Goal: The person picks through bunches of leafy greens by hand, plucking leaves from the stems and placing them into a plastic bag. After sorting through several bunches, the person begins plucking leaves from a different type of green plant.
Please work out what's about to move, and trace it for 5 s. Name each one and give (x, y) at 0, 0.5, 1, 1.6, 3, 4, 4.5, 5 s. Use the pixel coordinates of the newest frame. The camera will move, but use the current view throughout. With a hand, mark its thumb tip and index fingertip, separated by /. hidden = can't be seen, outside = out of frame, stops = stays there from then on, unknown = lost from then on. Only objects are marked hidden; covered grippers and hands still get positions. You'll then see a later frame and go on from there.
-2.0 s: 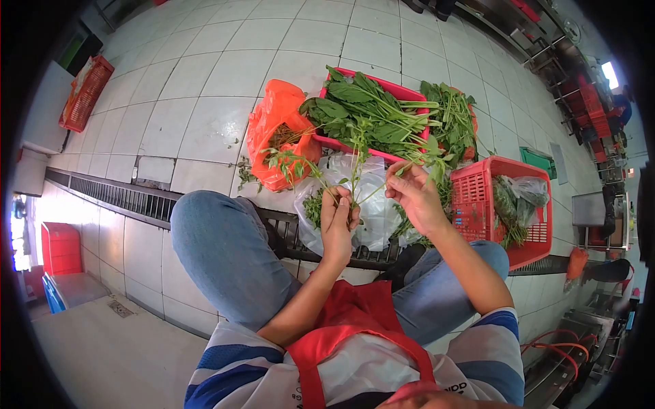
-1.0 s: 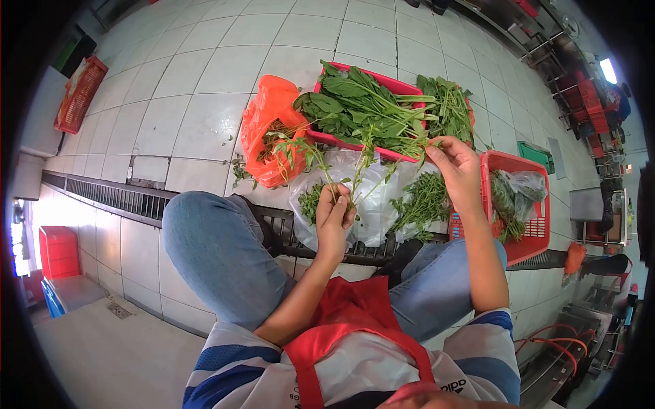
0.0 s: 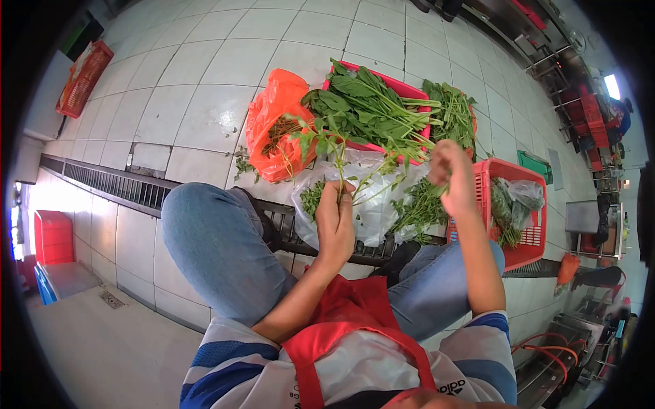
bunch of thin leafy green stems: (350, 168) (359, 178) (344, 177) (354, 179) (375, 179) (382, 182) (378, 181) (378, 177)
left hand: (346, 194)/(350, 193) (362, 198)/(357, 198) (350, 193)/(343, 192) (360, 197)/(354, 197) (368, 206)/(374, 199) (375, 208)/(380, 202) (373, 204)/(376, 199) (370, 204)/(374, 201)
right hand: (448, 152)/(446, 153) (394, 175)/(398, 169) (391, 183)/(396, 180) (385, 191)/(384, 183) (406, 180)/(407, 181) (404, 190)/(404, 186) (401, 178)/(399, 179) (405, 179)/(410, 178)

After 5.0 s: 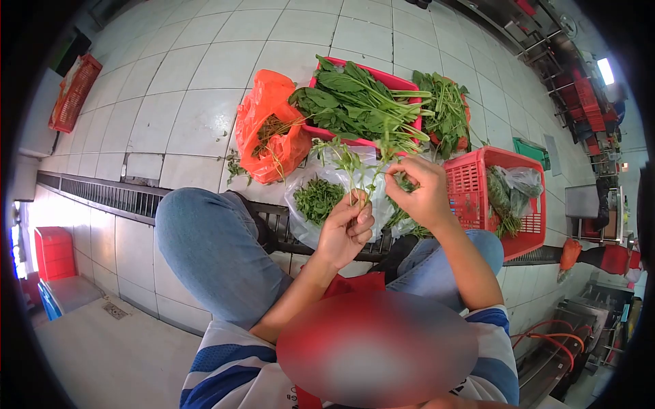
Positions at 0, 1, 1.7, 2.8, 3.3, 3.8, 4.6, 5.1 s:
bunch of thin leafy green stems: (363, 174) (300, 158) (365, 174) (369, 200) (269, 159) (271, 140) (277, 135) (270, 131)
left hand: (357, 202)/(361, 198) (317, 188)/(316, 181) (364, 204)/(368, 196) (365, 210)/(367, 201) (276, 179)/(264, 171) (271, 163)/(261, 155) (331, 122)/(325, 116) (288, 128)/(285, 127)
right hand: (391, 174)/(396, 172) (325, 192)/(325, 193) (391, 174)/(387, 168) (387, 197)/(387, 192) (339, 198)/(338, 202) (346, 216)/(338, 210) (405, 221)/(402, 213) (402, 214)/(399, 206)

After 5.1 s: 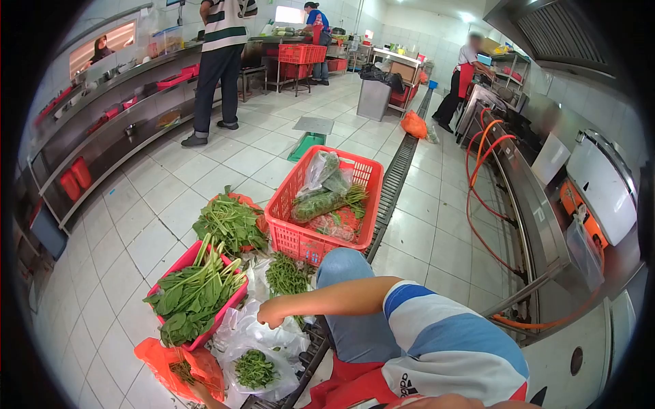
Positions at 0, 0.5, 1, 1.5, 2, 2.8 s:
left hand: (186, 360)/(185, 361) (157, 355)/(145, 355) (261, 311)/(252, 303) outside outside outside
right hand: (273, 325)/(268, 323) (287, 175)/(283, 159) (294, 272)/(293, 268) (283, 312)/(285, 309) (287, 317)/(288, 317) (286, 302)/(285, 298)

